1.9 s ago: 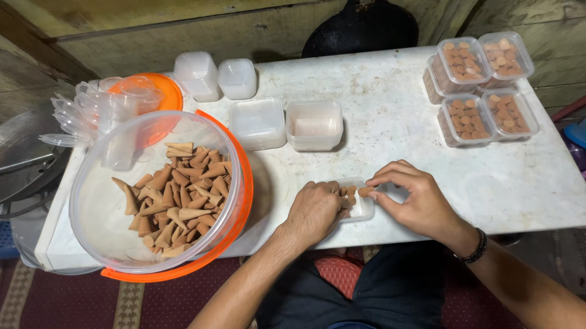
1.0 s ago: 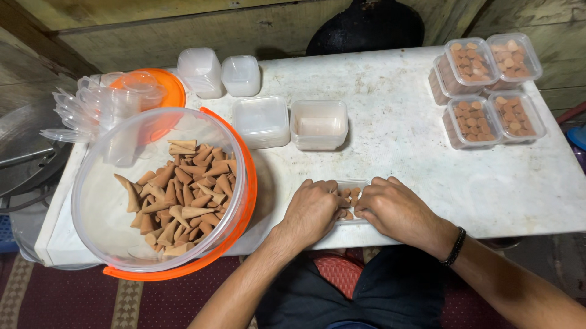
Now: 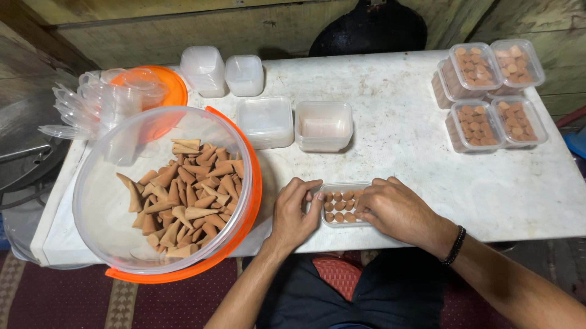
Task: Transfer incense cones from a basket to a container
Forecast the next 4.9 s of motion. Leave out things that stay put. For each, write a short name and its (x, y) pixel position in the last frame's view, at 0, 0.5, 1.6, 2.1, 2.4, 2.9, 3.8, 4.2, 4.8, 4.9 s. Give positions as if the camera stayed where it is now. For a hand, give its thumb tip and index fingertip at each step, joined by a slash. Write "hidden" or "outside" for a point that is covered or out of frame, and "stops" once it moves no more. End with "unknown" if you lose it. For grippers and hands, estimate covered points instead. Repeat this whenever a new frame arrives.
left hand: (320, 194)/(321, 182) (320, 193)/(323, 182) (318, 204)/(318, 193) (260, 296)/(258, 269) (122, 201)/(128, 180) (143, 176)/(150, 170) (145, 186)/(164, 172) (145, 183)/(160, 159) (155, 187)/(157, 174) (155, 184)/(149, 174)
right hand: (364, 218)/(366, 217) (373, 216)/(369, 213) (367, 209)/(358, 200) (278, 205)/(275, 198) (187, 183)/(178, 178) (171, 162)/(160, 160) (174, 176)/(152, 144) (173, 171)/(152, 143) (177, 162)/(153, 140) (178, 158)/(156, 137)

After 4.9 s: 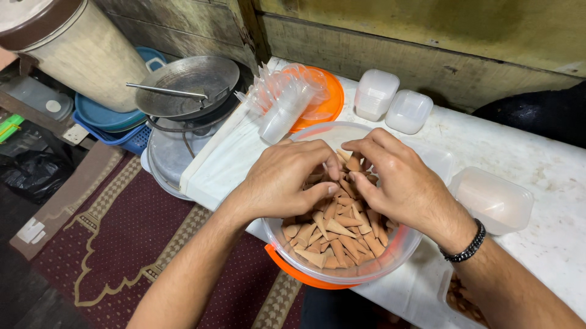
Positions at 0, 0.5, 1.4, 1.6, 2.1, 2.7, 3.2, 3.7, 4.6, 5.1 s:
brown incense cone: (353, 162) (351, 166) (352, 168) (351, 169) (433, 192) (563, 320) (525, 308) hidden hidden hidden
brown incense cone: hidden hidden hidden (321, 174) hidden hidden hidden hidden hidden (526, 315)
left hand: (334, 190)/(333, 178) (317, 199)/(324, 200) (324, 194)/(321, 189) (324, 194)/(323, 180) (380, 206)/(372, 204) (509, 298)/(523, 299) (496, 292)/(510, 291) (503, 286)/(515, 286) (504, 289)/(514, 288) (526, 305)/(542, 304)
right hand: (358, 174)/(347, 147) (357, 177)/(347, 151) (357, 180)/(347, 153) (354, 181)/(345, 155) (421, 198)/(415, 173) outside/(563, 311) (529, 314)/(524, 309) (512, 310)/(511, 310) (512, 310)/(514, 304) outside/(534, 311)

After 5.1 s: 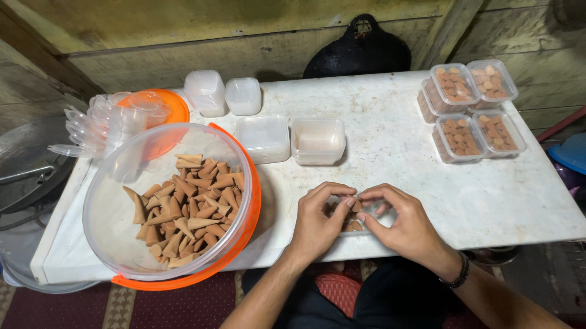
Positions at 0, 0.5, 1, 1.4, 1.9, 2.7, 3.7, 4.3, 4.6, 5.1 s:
brown incense cone: (356, 206) (375, 203) (369, 211) hidden hidden hidden hidden hidden hidden hidden
left hand: (351, 199)/(356, 192) (365, 231)/(359, 190) (361, 240)/(360, 196) (362, 240)/(360, 197) unknown
right hand: (364, 217)/(362, 200) (385, 207)/(381, 197) (371, 217)/(370, 218) (367, 219)/(371, 219) (366, 217)/(371, 219) (367, 216)/(371, 217) (327, 188)/(321, 180) (174, 165)/(163, 167) (185, 162)/(169, 166) (186, 161)/(171, 159)

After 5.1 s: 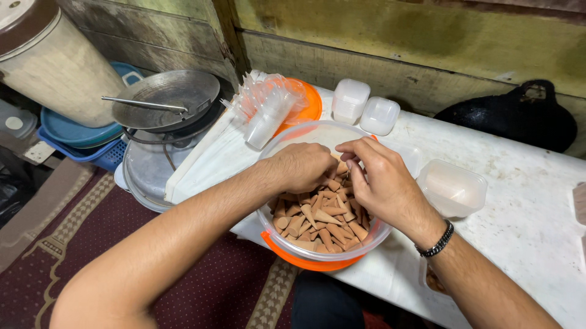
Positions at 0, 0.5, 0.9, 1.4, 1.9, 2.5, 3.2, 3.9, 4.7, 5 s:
brown incense cone: hidden hidden (465, 262) (512, 295) (483, 302) (481, 296) stops
left hand: (326, 183)/(326, 177) (335, 199)/(335, 182) (427, 264)/(456, 256) (508, 300)/(509, 295) (474, 284)/(474, 275) (476, 285)/(481, 277) (476, 288)/(482, 279) (418, 244)/(413, 221) (303, 182)/(310, 172) (303, 170)/(311, 169)
right hand: (351, 162)/(339, 154) (399, 182)/(402, 170) (491, 275)/(491, 264) (533, 309)/(538, 306) (490, 309)/(489, 304) (489, 306)/(494, 302) (499, 309)/(502, 301) (427, 210)/(418, 208) (345, 170)/(336, 166) (344, 171)/(335, 166)

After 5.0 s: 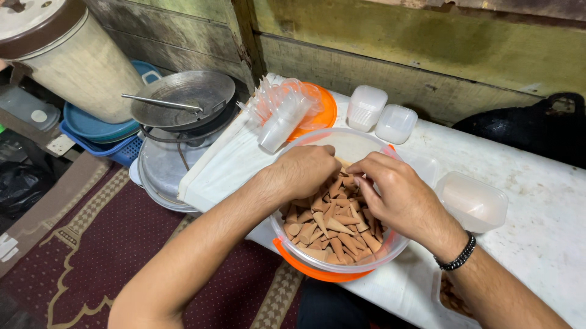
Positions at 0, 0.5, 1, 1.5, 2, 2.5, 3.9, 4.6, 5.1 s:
brown incense cone: hidden hidden (341, 168) (365, 161) (367, 161) (366, 160) (505, 296) hidden hidden
brown incense cone: hidden hidden hidden hidden hidden (323, 178) (452, 249) (455, 255) (466, 264)
left hand: (316, 175)/(325, 175) (314, 177)/(321, 177) (342, 165)/(340, 164) (339, 197)/(342, 189) (354, 228)/(356, 222) (335, 194)/(332, 186) (450, 249)/(443, 247) (451, 255)/(444, 251) (463, 262)/(453, 258)
right hand: (359, 179)/(349, 174) (357, 181)/(349, 175) (359, 187)/(353, 168) (371, 170)/(368, 153) (378, 166)/(368, 148) (373, 167)/(369, 144) (511, 306)/(503, 294) (486, 301)/(487, 302) (508, 303)/(506, 289)

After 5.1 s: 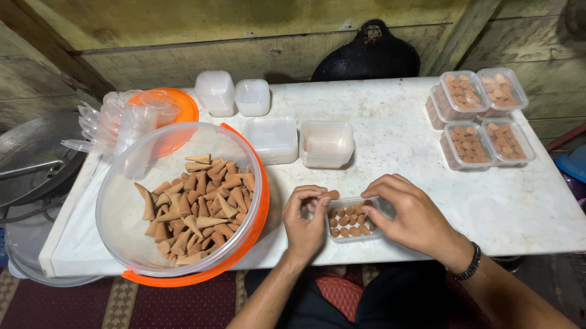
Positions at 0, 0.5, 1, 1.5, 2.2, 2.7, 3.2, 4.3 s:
brown incense cone: (331, 195) (358, 198) (364, 218) hidden hidden hidden hidden hidden
left hand: (328, 195)/(320, 195) (355, 200)/(344, 198) (329, 198)/(328, 193) (328, 199)/(327, 194) (328, 199)/(328, 194) (328, 199)/(328, 195) (334, 217)/(335, 210) (143, 190)/(155, 180)
right hand: (368, 209)/(363, 200) (371, 206)/(367, 193) (371, 223)/(367, 220) (367, 229)/(365, 228) (364, 226)/(365, 225) (376, 220)/(375, 219) (378, 195)/(376, 189) (209, 180)/(206, 182)

